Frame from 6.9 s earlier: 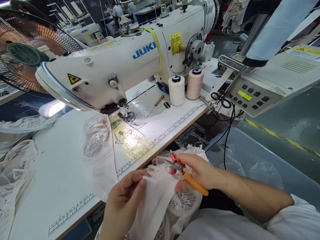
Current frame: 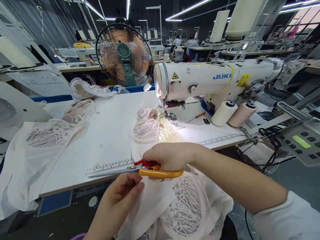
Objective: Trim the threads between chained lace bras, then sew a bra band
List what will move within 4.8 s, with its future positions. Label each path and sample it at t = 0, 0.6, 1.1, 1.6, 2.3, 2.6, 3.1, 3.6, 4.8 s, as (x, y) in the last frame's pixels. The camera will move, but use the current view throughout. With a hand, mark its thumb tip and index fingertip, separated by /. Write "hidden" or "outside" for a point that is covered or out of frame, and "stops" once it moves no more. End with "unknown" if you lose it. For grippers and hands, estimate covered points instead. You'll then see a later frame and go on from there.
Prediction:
orange and red handled scissors: (138, 169) (136, 163) (134, 164) (162, 188) (157, 183) (156, 181) (162, 179) (220, 168) (188, 199)
pale pink lace bra: (167, 210) (168, 206) (166, 205) (149, 214) (161, 217) (161, 215) (176, 219) (170, 217) (150, 236)
left hand: (146, 182)/(144, 182) (146, 175)/(141, 178) (144, 175)/(143, 176) (132, 171)/(130, 174) (139, 170)/(135, 178) (139, 168)/(134, 177) (156, 192)/(151, 187) (141, 198)/(143, 203) (113, 193)/(115, 208)
right hand: (152, 179)/(155, 172) (149, 174)/(154, 165) (146, 174)/(151, 165) (160, 213)/(174, 205) (148, 203)/(165, 198) (149, 201)/(162, 196) (160, 198)/(160, 189) (207, 169)/(210, 169) (183, 213)/(191, 203)

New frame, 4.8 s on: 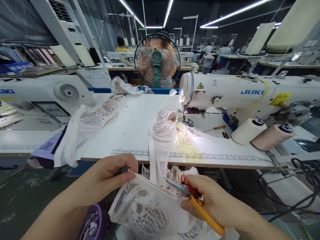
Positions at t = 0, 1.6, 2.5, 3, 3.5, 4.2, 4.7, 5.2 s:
orange and red handled scissors: (191, 197) (198, 173) (212, 171) (199, 172) (184, 208) (175, 214) (215, 203) (245, 195)
pale pink lace bra: (155, 210) (175, 189) (172, 188) (171, 196) (160, 191) (155, 197) (167, 200) (176, 202)
left hand: (136, 168)/(134, 179) (187, 160)/(178, 167) (178, 158)/(167, 165) (167, 163)/(170, 167) (169, 159)/(167, 164) (163, 161)/(156, 164) unknown
right hand: (184, 207)/(193, 202) (190, 195)/(198, 183) (200, 185)/(202, 179) (190, 187)/(209, 178) (189, 212)/(195, 204) (187, 214)/(188, 215) unknown

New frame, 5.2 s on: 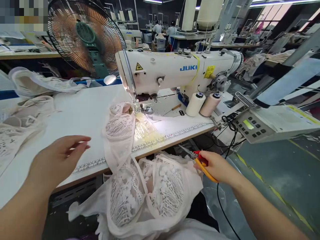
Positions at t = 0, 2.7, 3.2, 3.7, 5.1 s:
orange and red handled scissors: (199, 160) (150, 152) (131, 187) (156, 162) (140, 155)
pale pink lace bra: (120, 130) (113, 185) (140, 207) (150, 201) (154, 196)
left hand: (95, 141)/(97, 134) (62, 183)/(86, 162) (113, 207)/(121, 186) (118, 194)/(111, 208) (150, 169)/(145, 167)
right hand: (195, 165)/(204, 165) (134, 167)/(145, 158) (137, 194)/(133, 191) (165, 169)/(164, 166) (156, 162)/(160, 156)

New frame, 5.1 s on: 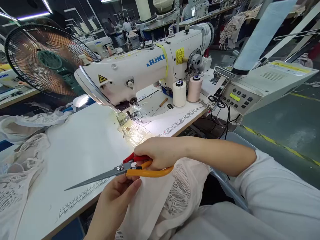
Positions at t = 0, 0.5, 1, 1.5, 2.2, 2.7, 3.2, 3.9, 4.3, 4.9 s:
orange and red handled scissors: (126, 169) (151, 158) (148, 179) (150, 177) (139, 167) (164, 144) (145, 195) (172, 186) (148, 161) (152, 170)
pale pink lace bra: (162, 197) (151, 202) (147, 207) (147, 210) (152, 209) (144, 213) (139, 231) (130, 232) (151, 207) (141, 203)
left hand: (143, 178)/(139, 177) (125, 180)/(125, 183) (121, 179)/(120, 187) (120, 180)/(121, 188) (130, 189)/(128, 183) (117, 208)/(120, 209) (99, 230)/(108, 223) (123, 194)/(120, 203) (142, 175)/(140, 186) (129, 172)/(131, 186)
right hand: (146, 169)/(147, 163) (148, 183)/(158, 168) (146, 203)/(159, 184) (145, 200)/(159, 184) (142, 181)/(143, 172) (160, 157)/(164, 152) (156, 200)/(152, 196) (169, 212)/(171, 193) (131, 185)/(140, 170) (151, 192)/(159, 178)

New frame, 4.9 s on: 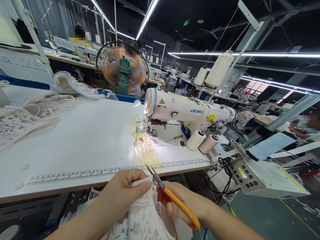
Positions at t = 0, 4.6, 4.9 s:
orange and red handled scissors: (166, 191) (168, 137) (168, 137)
pale pink lace bra: (147, 219) (145, 195) (145, 195)
pale pink lace bra: (18, 125) outside (112, 144)
left hand: (154, 179)/(144, 194) outside (105, 145)/(108, 146)

